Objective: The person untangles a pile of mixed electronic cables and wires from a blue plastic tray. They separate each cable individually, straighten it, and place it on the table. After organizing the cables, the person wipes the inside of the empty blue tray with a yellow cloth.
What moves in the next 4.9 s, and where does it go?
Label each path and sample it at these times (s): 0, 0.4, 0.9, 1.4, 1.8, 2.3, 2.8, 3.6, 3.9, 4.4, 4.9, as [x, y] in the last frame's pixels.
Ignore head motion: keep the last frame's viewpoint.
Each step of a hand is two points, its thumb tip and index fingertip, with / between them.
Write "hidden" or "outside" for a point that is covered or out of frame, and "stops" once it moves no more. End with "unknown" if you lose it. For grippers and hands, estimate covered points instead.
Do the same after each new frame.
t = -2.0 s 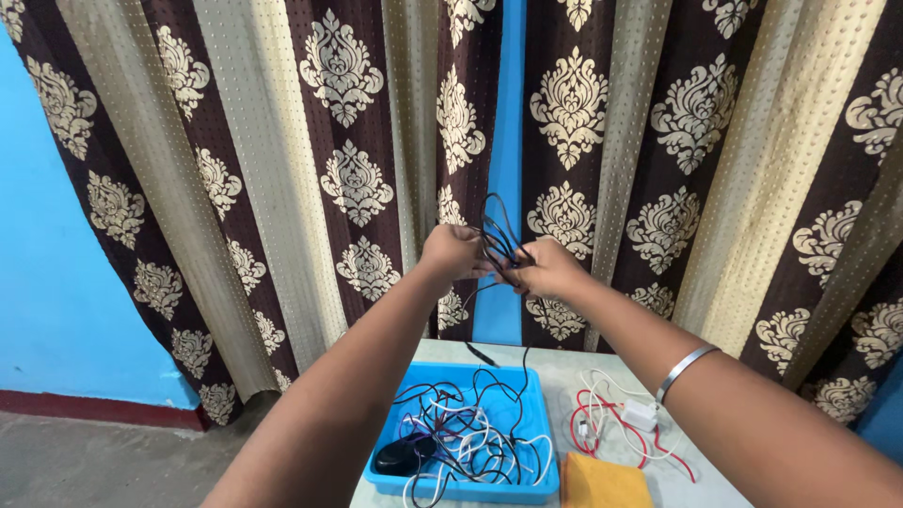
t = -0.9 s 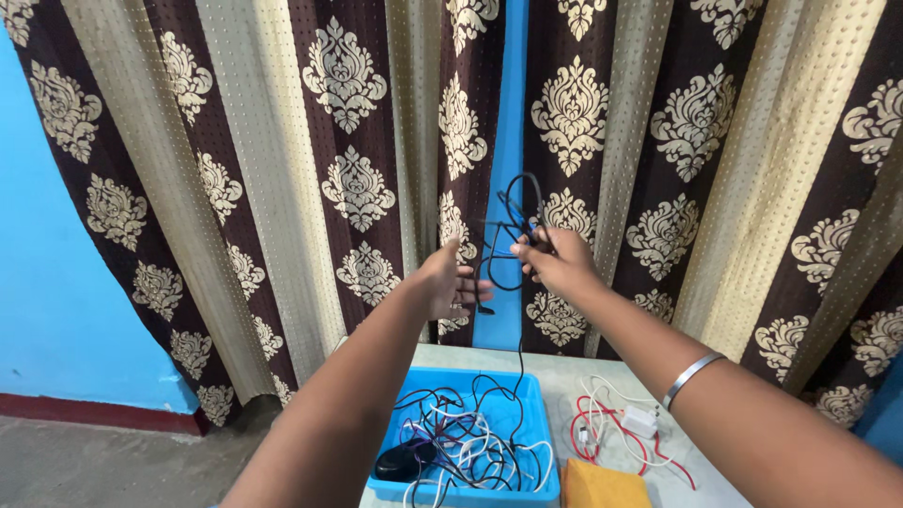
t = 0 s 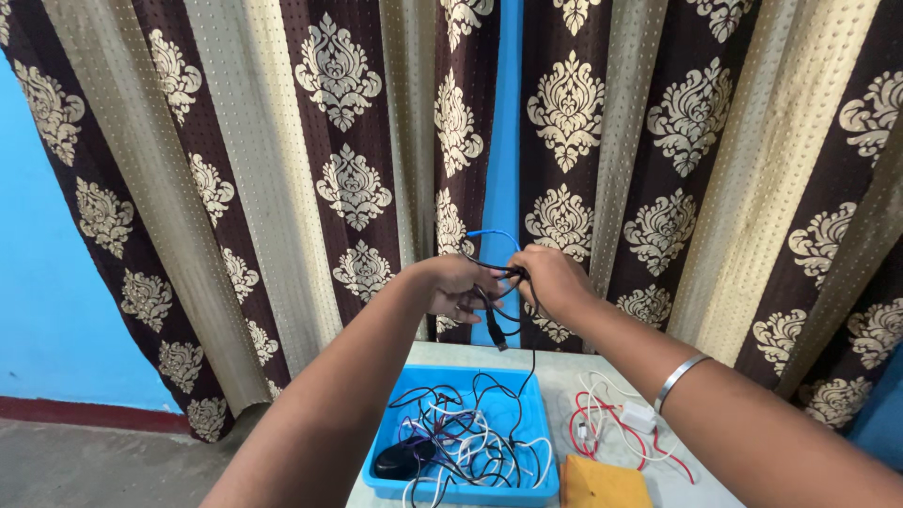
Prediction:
black wired mouse with its cord: [404, 457] [400, 454] [395, 445] [394, 444] [395, 443] [395, 441] [395, 442] [393, 442] [392, 442] [398, 444] [404, 430]
left hand: [498, 288]/[500, 289] [457, 226]/[482, 255] [478, 246]/[496, 237] [390, 219]/[397, 222] [418, 242]/[424, 245] [474, 258]/[462, 264] [484, 267]/[482, 272] [484, 250]/[476, 255] [461, 195]/[456, 198] [445, 253]/[435, 258] [496, 278]/[475, 283]
right hand: [524, 285]/[513, 270] [515, 277]/[504, 262] [497, 269]/[495, 248] [544, 296]/[548, 286] [543, 277]/[548, 272] [506, 264]/[508, 258] [497, 263]/[497, 261] [497, 254]/[503, 234] [505, 264]/[517, 254] [531, 255]/[525, 252] [484, 210]/[482, 210]

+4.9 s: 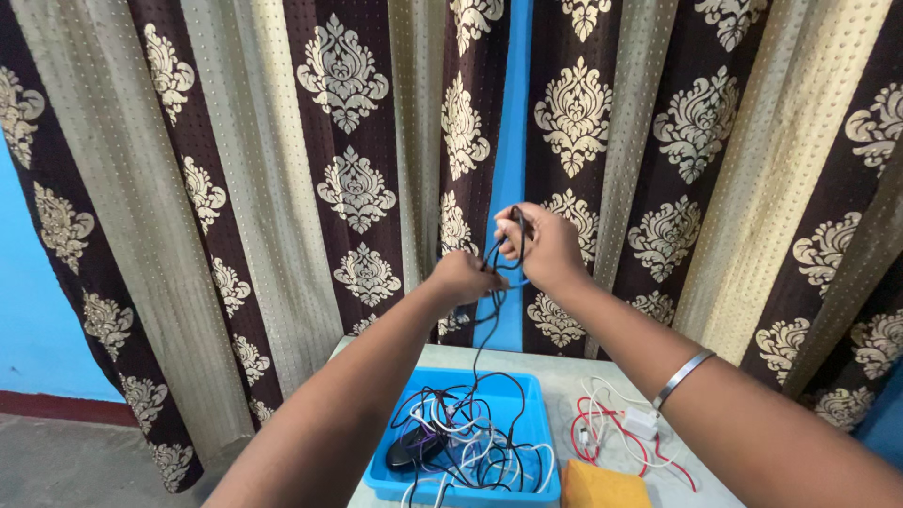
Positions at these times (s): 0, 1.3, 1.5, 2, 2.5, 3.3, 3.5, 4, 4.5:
black wired mouse with its cord: [416, 446] [529, 400] [521, 398] [495, 369] [491, 355] [555, 335] [575, 348] [604, 381] [610, 404]
left hand: [507, 287]/[486, 292] [481, 288]/[470, 291] [514, 288]/[508, 283] [501, 246]/[492, 255] [506, 216]/[505, 221] [476, 269]/[471, 274] [493, 292]/[487, 299] [602, 326]/[606, 331] [613, 372]/[587, 362]
right hand: [500, 221]/[497, 220] [534, 237]/[532, 240] [513, 228]/[506, 232] [543, 247]/[540, 236] [503, 322]/[499, 316] [558, 298]/[558, 299] [582, 304]/[580, 305] [626, 344]/[623, 343] [612, 385]/[611, 379]

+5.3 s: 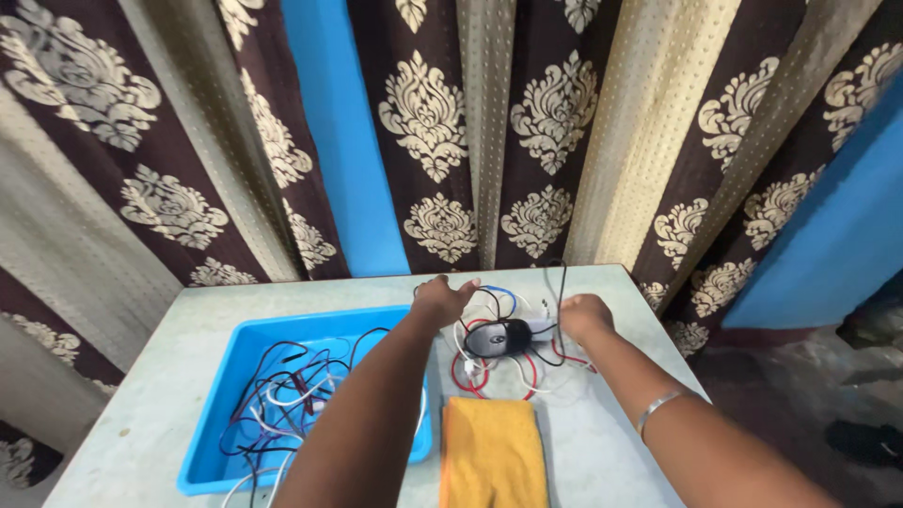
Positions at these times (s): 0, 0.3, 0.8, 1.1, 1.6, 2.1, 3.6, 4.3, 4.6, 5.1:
white USB cable: [293, 405] [293, 405] [293, 405] [261, 428] [236, 268] [171, 112] outside [133, 36] [153, 36] [86, 33]
left hand: [478, 283]/[443, 282] [415, 295]/[381, 289] [277, 392]/[276, 371] [235, 418]/[238, 396] [280, 296]/[281, 287] [147, 148]/[176, 162] outside [146, 4]/[183, 56] [191, 2]/[216, 25] outside
right hand: [564, 308]/[563, 312] [494, 287]/[497, 271] [341, 382]/[329, 376] [330, 407]/[318, 403] [275, 262]/[285, 250] [333, 127]/[332, 74] outside/[218, 2] [239, 47]/[240, 33] [237, 82]/[246, 89] [286, 112]/[295, 120]

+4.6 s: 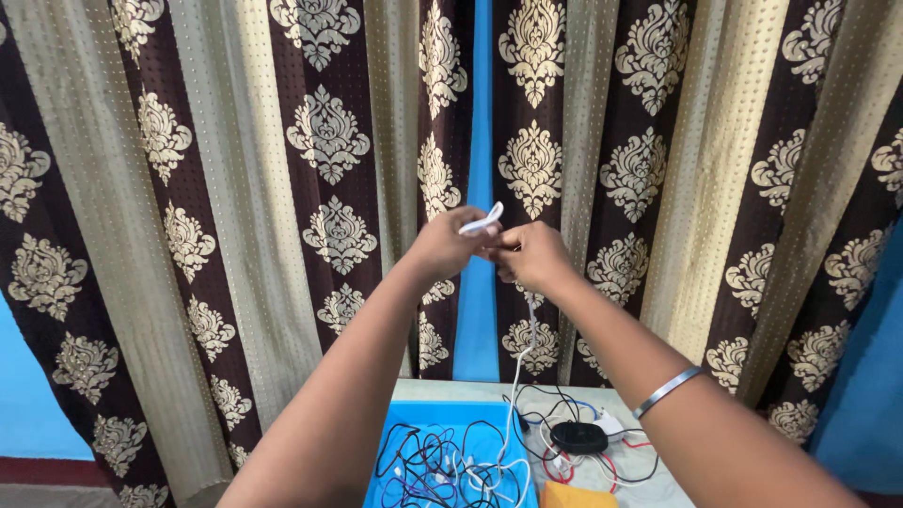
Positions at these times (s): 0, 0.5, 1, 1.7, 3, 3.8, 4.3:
white USB cable: [502, 243] [479, 241] [499, 234] [479, 236] [448, 209] [481, 251] [456, 230]
left hand: [493, 226]/[489, 231] [428, 184]/[440, 210] [445, 211]/[450, 224] [487, 245]/[489, 253] [446, 188]/[456, 204] [494, 263]/[494, 268] [473, 207]/[478, 223]
right hand: [489, 252]/[488, 255] [504, 265]/[500, 268] [533, 228]/[530, 232] [499, 205]/[496, 192] [506, 270]/[501, 271] [489, 218]/[484, 208] [477, 277]/[470, 278]

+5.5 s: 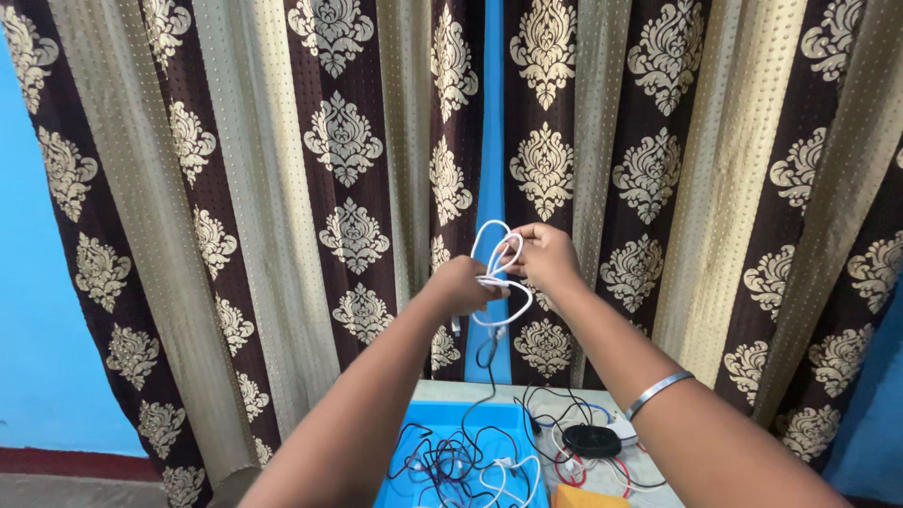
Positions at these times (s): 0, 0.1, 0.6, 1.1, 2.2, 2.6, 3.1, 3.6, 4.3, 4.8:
white USB cable: [498, 275] [499, 271] [479, 244] [478, 262] [484, 286] [523, 323] [580, 368] [611, 436] [599, 436] [599, 436]
thin black cable: [463, 430] [463, 430] [469, 400] [490, 370] [469, 471] [469, 471] [469, 471] [562, 466] [559, 461] [544, 385]
left hand: [501, 296]/[490, 294] [498, 291]/[493, 291] [483, 247]/[487, 254] [477, 267]/[480, 263] [489, 301]/[485, 311] [523, 338]/[519, 343] [577, 394]/[574, 391] [569, 440]/[561, 429] [548, 476]/[547, 465] [537, 373]/[532, 390]
right hand: [511, 237]/[507, 240] [510, 233]/[506, 238] [494, 294]/[488, 294] [495, 286]/[490, 290] [475, 269]/[473, 276] [519, 315]/[510, 313] [575, 360]/[570, 362] [616, 435]/[610, 419] [579, 475]/[573, 470] [550, 380]/[545, 371]

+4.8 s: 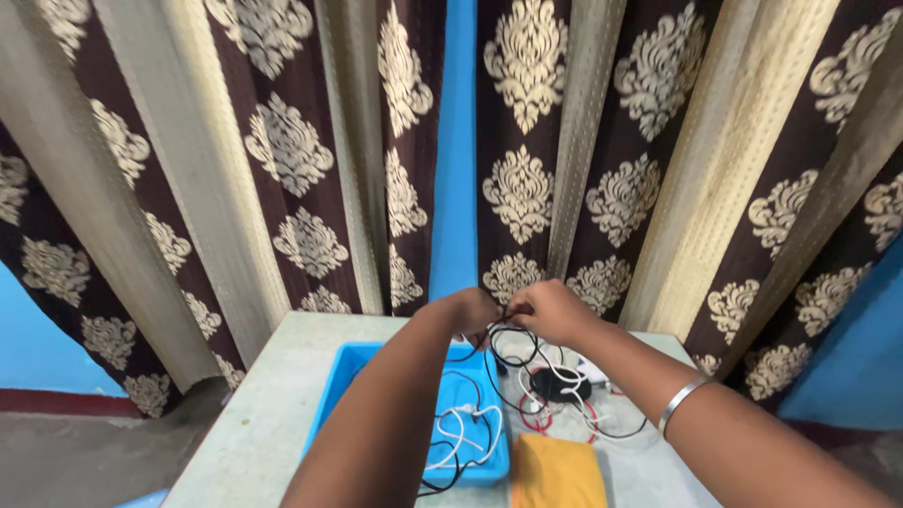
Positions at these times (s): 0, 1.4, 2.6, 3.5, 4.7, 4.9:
thin black cable: [505, 336] [383, 33] [396, 147] [418, 134] [393, 158] [413, 131]
left hand: [503, 313]/[497, 330] [414, 103]/[432, 128] [413, 86]/[433, 111] [419, 106]/[462, 125] [426, 137]/[438, 128] [431, 135]/[438, 130]
right hand: [517, 323]/[512, 313] [549, 58]/[544, 72] [421, 176]/[415, 168] [435, 143]/[427, 140] [430, 175]/[445, 171] [452, 147]/[452, 151]

